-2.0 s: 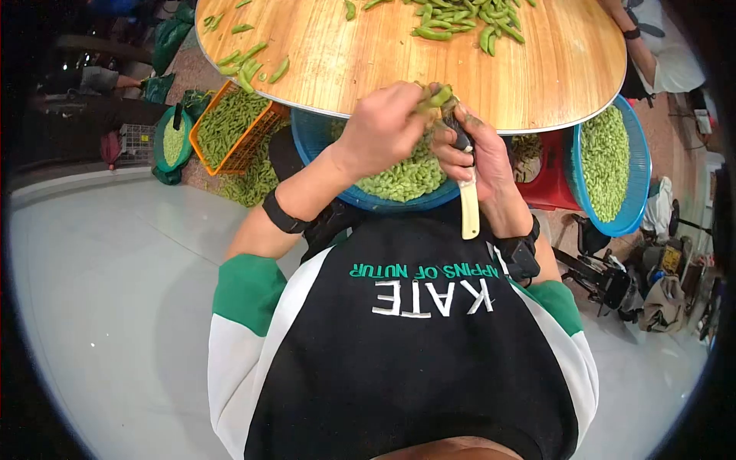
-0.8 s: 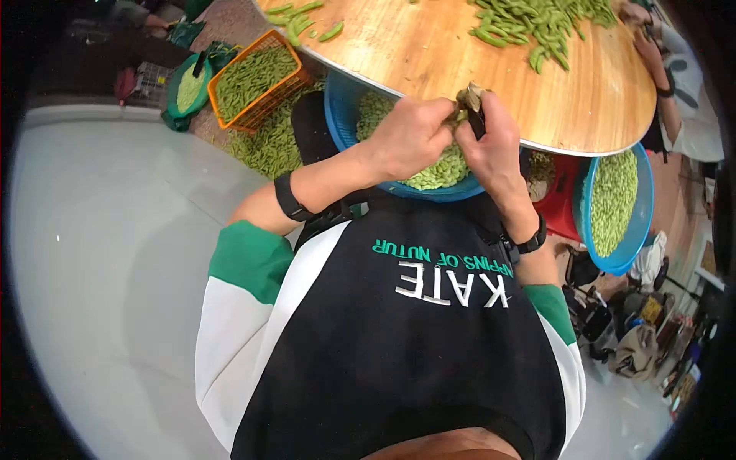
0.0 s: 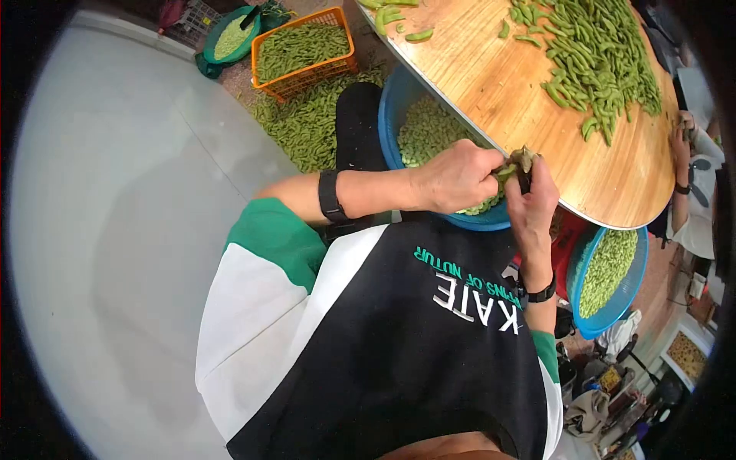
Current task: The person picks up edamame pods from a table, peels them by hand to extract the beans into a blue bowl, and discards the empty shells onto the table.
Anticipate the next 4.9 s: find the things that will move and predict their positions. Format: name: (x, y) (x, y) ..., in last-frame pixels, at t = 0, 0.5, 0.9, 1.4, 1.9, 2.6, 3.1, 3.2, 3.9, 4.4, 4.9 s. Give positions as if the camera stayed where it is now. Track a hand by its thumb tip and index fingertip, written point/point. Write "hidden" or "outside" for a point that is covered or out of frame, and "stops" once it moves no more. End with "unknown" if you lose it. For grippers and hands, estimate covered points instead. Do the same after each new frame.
small knife with cream handle: (524, 182) (541, 190) (547, 216) (541, 227) (530, 223) (534, 226) (526, 222) (527, 225) (523, 232) (528, 232) (529, 232)
green edamame pod: hidden hidden hidden (562, 133) (551, 151) (552, 157) (548, 154) (539, 152) (535, 149) (536, 159) (531, 168)
left hand: (494, 180)/(488, 174) (454, 61)/(467, 53) (558, 95)/(565, 93) (552, 137)/(558, 132) (542, 150)/(545, 150) (544, 154)/(546, 153) (543, 148)/(544, 139) (542, 160)/(550, 148) (529, 155)/(535, 153) (525, 164)/(528, 163) (528, 160)/(527, 163)
right hand: (514, 172)/(520, 157) (526, 174)/(528, 162) (567, 177)/(558, 160) (564, 182)/(547, 160) (555, 177)/(547, 147) (554, 181)/(550, 154) (545, 175)/(538, 155) (553, 175)/(543, 165) (536, 182)/(539, 155) (544, 185)/(531, 164) (543, 189)/(530, 167)

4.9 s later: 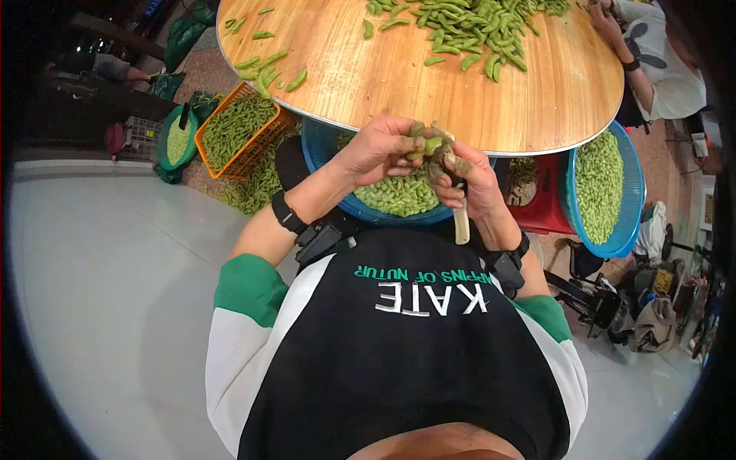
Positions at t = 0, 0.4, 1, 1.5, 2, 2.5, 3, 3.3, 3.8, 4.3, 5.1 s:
small knife with cream handle: (459, 205) (458, 208) (458, 174) (450, 155) (444, 141) (483, 169) (478, 172) (479, 173) (479, 173) (484, 167) (475, 182)
green edamame pod: (430, 145) (431, 139) (428, 143) (418, 146) (406, 135) hidden hidden hidden hidden hidden hidden
small green edamame pod: (434, 61) (434, 61) (434, 61) (434, 61) (434, 61) (434, 61) (434, 59) (356, 44) (245, 44) stops
green edamame pod: hidden hidden hidden hidden hidden (451, 49) (451, 49) (451, 49) (452, 48) (467, 75) (459, 108)
left hand: (422, 139)/(427, 142) (420, 150)/(414, 144) (408, 159)/(413, 144) (399, 165)/(405, 155) (396, 142)/(407, 128) (296, 110)/(304, 103) (432, 64)/(426, 59) (400, 51)/(397, 49) (433, 46)/(436, 43) (457, 78)/(461, 79) (449, 111)/(445, 114)
right hand: (451, 157)/(429, 144) (450, 150)/(442, 152) (439, 152)/(440, 140) (435, 149)/(438, 137) (422, 139)/(429, 121) (480, 115)/(471, 105) (476, 115)/(467, 104) (475, 117)/(467, 105) (473, 121)/(468, 104) (486, 111)/(476, 92) (473, 127)/(457, 118)

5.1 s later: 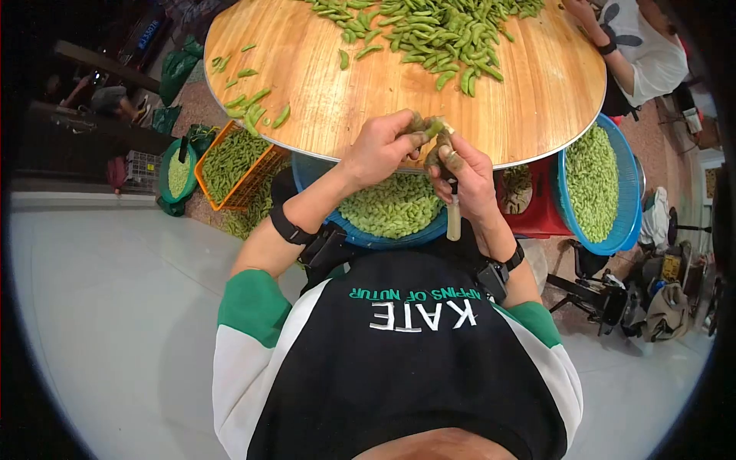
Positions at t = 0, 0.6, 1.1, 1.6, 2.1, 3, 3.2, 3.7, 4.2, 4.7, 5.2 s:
small knife with cream handle: (453, 201) (456, 211) (453, 215) (441, 213) (451, 165) (446, 232) (445, 237) (439, 238) (439, 231) (439, 230) (430, 202)
green edamame pod: (431, 130) (430, 141) (427, 136) (425, 128) (429, 158) (411, 176) (407, 176) (402, 178) (402, 177) (405, 185) (406, 192)
left hand: (422, 134)/(419, 137) (418, 144)/(420, 147) (416, 153)/(418, 137) (414, 135)/(416, 145) (421, 171)/(419, 167) (396, 179)/(397, 169) (398, 185)/(402, 176) (397, 195)/(397, 187) (394, 180)/(388, 175) (397, 182)/(398, 179) (402, 190)/(400, 191)
right hand: (446, 148)/(430, 141) (447, 157)/(428, 149) (450, 146)/(435, 147) (445, 150)/(430, 144) (435, 165)/(439, 145) (428, 180)/(414, 182) (429, 180)/(411, 180) (421, 184)/(403, 178) (417, 182)/(406, 184) (416, 187)/(413, 183) (419, 196)/(417, 181)

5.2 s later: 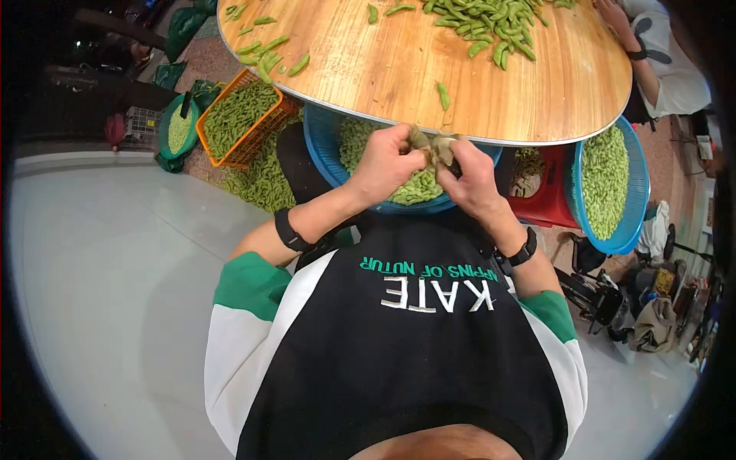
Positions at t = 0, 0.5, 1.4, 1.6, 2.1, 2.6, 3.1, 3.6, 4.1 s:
small knife with cream handle: (454, 169) (458, 175) (481, 197) (480, 195) (483, 198) (477, 193) (463, 155) (486, 158) (470, 164)
green edamame pod: (443, 95) (443, 95) (466, 120) (465, 121) (459, 124) (454, 117) (431, 143) hidden hidden
green edamame pod: (373, 14) (373, 14) (373, 14) (373, 14) (373, 14) (373, 14) (373, 14) (375, 9) (442, 79)
left hand: (427, 152)/(425, 153) (359, 119)/(352, 116) (462, 123)/(460, 122) (460, 122)/(461, 120) (453, 130)/(452, 121) (448, 118)/(450, 122) (426, 144)/(424, 141) (367, 14)/(374, 10) (436, 83)/(437, 87)
right hand: (443, 161)/(443, 145) (442, 178)/(440, 156) (482, 145)/(465, 120) (481, 143)/(464, 122) (482, 138)/(460, 116) (472, 137)/(457, 116) (446, 153)/(447, 141) (471, 107)/(462, 89) (463, 106)/(449, 86)

